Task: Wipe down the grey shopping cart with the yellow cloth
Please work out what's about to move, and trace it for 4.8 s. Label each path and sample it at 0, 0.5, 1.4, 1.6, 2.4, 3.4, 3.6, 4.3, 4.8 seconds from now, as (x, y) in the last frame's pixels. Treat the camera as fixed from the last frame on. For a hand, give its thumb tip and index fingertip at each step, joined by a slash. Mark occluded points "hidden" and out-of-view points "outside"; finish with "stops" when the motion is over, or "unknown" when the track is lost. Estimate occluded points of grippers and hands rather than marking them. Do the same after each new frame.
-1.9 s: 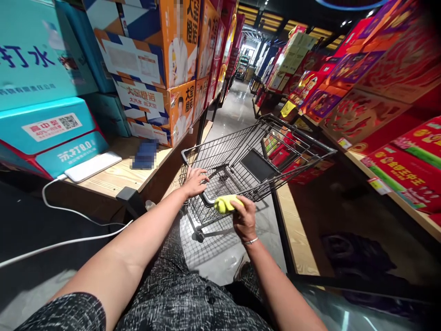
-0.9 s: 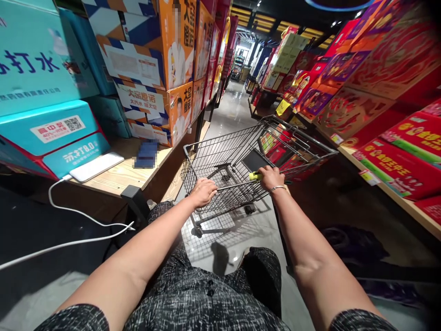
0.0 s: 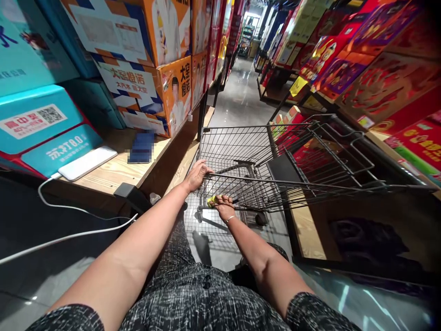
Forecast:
grey wire shopping cart: (265, 170) (265, 173) (270, 174) (270, 175) (264, 170) (266, 162) (271, 161) (273, 165) (268, 174)
yellow cloth: (213, 200) (246, 179) (249, 177) (292, 180) (275, 174) (297, 173) (271, 170) (262, 172) (227, 196)
left hand: (205, 164)/(213, 174) (208, 165)/(213, 175) (210, 173)/(211, 175) (210, 173)/(212, 174) (217, 182)/(225, 166) (243, 153)/(236, 160) (260, 157)/(255, 162) (248, 148)/(250, 163) (241, 152)/(245, 165)
right hand: (217, 206)/(210, 204) (252, 190)/(245, 182) (262, 190)/(251, 175) (305, 194)/(296, 177) (287, 188)/(280, 173) (302, 188)/(301, 172) (274, 181)/(270, 172) (265, 183)/(260, 173) (229, 203)/(222, 199)

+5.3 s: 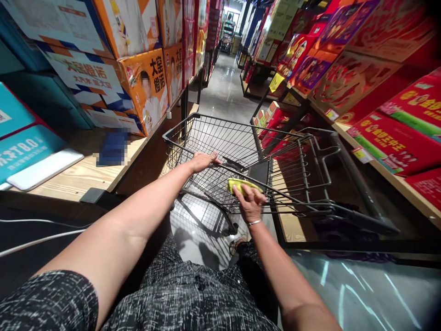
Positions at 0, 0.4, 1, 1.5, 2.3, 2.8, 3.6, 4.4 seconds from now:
yellow cloth: (239, 186) (220, 201) (212, 189) (268, 179) (233, 204) (272, 204) (348, 217) (386, 218)
left hand: (218, 152)/(222, 165) (218, 162)/(219, 166) (210, 178)/(217, 167) (224, 184)/(237, 172) (229, 184)/(243, 176) (231, 186)/(245, 178) (234, 184)/(244, 178) (256, 202)/(270, 188)
right hand: (242, 198)/(234, 188) (221, 208)/(214, 204) (224, 196)/(214, 184) (273, 197)/(270, 177) (232, 213)/(225, 209) (274, 214)/(267, 208) (345, 229)/(345, 217) (394, 238)/(401, 218)

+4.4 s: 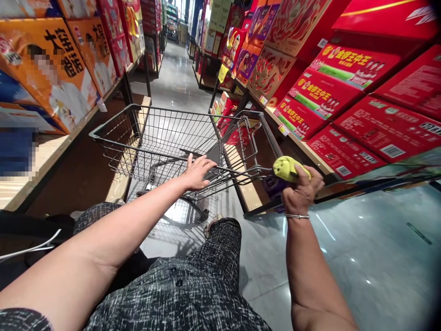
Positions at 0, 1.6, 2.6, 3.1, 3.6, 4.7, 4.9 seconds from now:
grey wire shopping cart: (193, 152) (189, 155) (167, 150) (167, 150) (169, 149) (174, 151) (173, 152)
yellow cloth: (289, 169) (257, 138) (245, 145) (239, 148) hidden (242, 143) (250, 144)
left hand: (208, 182)/(217, 167) (181, 154)/(183, 156) (149, 161)/(162, 169) (140, 158)/(156, 166) (138, 157)/(155, 161) (134, 157)/(152, 164) (132, 156)/(151, 165)
right hand: (293, 182)/(296, 167) (263, 144)/(256, 135) unknown

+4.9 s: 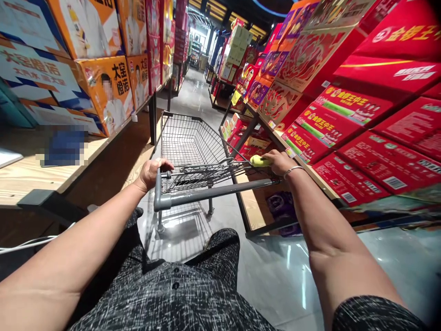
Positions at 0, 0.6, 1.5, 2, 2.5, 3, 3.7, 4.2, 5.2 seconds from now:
grey wire shopping cart: (194, 160) (194, 161) (197, 157) (191, 158) (185, 156) (182, 155) (187, 156) (192, 157) (193, 159)
yellow cloth: (259, 161) (211, 180) (278, 170) (258, 167) (229, 166) (188, 164) (186, 162) (223, 159) (206, 163)
left hand: (162, 160)/(173, 169) (162, 160)/(174, 168) (182, 158)/(179, 142) (205, 190)/(199, 175) (178, 157)/(178, 146) (188, 169)/(181, 175) (180, 172)/(169, 166) (163, 160)/(159, 160) (150, 141)/(142, 149)
right hand: (268, 166)/(260, 160) (221, 198)/(214, 176) (284, 184)/(281, 166) (264, 177)/(261, 166) (234, 176)/(235, 169) (198, 179)/(192, 163) (198, 174)/(190, 159) (230, 164)/(226, 159) (214, 169)/(205, 160)

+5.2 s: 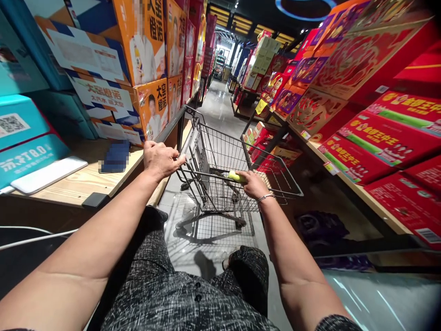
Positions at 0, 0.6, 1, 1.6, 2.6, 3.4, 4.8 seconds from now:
grey wire shopping cart: (224, 173) (223, 178) (223, 181) (227, 186) (228, 178) (224, 176) (229, 174)
yellow cloth: (234, 176) (221, 174) (220, 175) (202, 168) (223, 178) (241, 144) (205, 202)
left hand: (185, 154)/(177, 161) (180, 145)/(163, 125) (180, 141)/(171, 121) (185, 134)/(183, 117) (188, 130)/(187, 122) (187, 133)/(185, 117) (222, 172)/(223, 170)
right hand: (243, 183)/(233, 172) (226, 183)/(224, 171) (223, 181)/(216, 168) (207, 170)/(202, 169) (229, 175)/(225, 173) (247, 148)/(244, 143) (207, 204)/(204, 197)

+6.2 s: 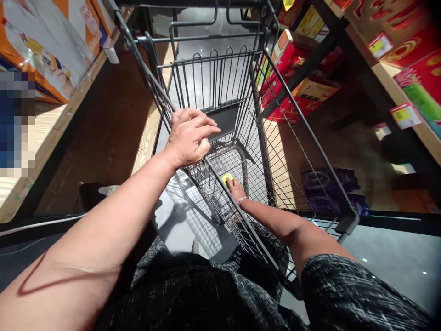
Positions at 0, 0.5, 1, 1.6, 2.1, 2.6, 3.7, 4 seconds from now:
grey wire shopping cart: (234, 152) (231, 153) (226, 154) (226, 156) (229, 153) (227, 155) (224, 156) (227, 160)
yellow cloth: (227, 179) (206, 168) (211, 194) (292, 145) (250, 185) hidden (257, 208) (288, 172)
left hand: (209, 137)/(220, 133) (208, 126)/(218, 119) (214, 170)/(218, 160) (219, 168)/(218, 162) (229, 205)/(227, 176) (230, 200)/(228, 174) (220, 166)/(218, 169) (222, 168)/(224, 163)
right hand: (230, 191)/(226, 180) (208, 172)/(205, 158) (213, 202)/(212, 193) (297, 154)/(294, 146) (252, 195)/(251, 184) unknown

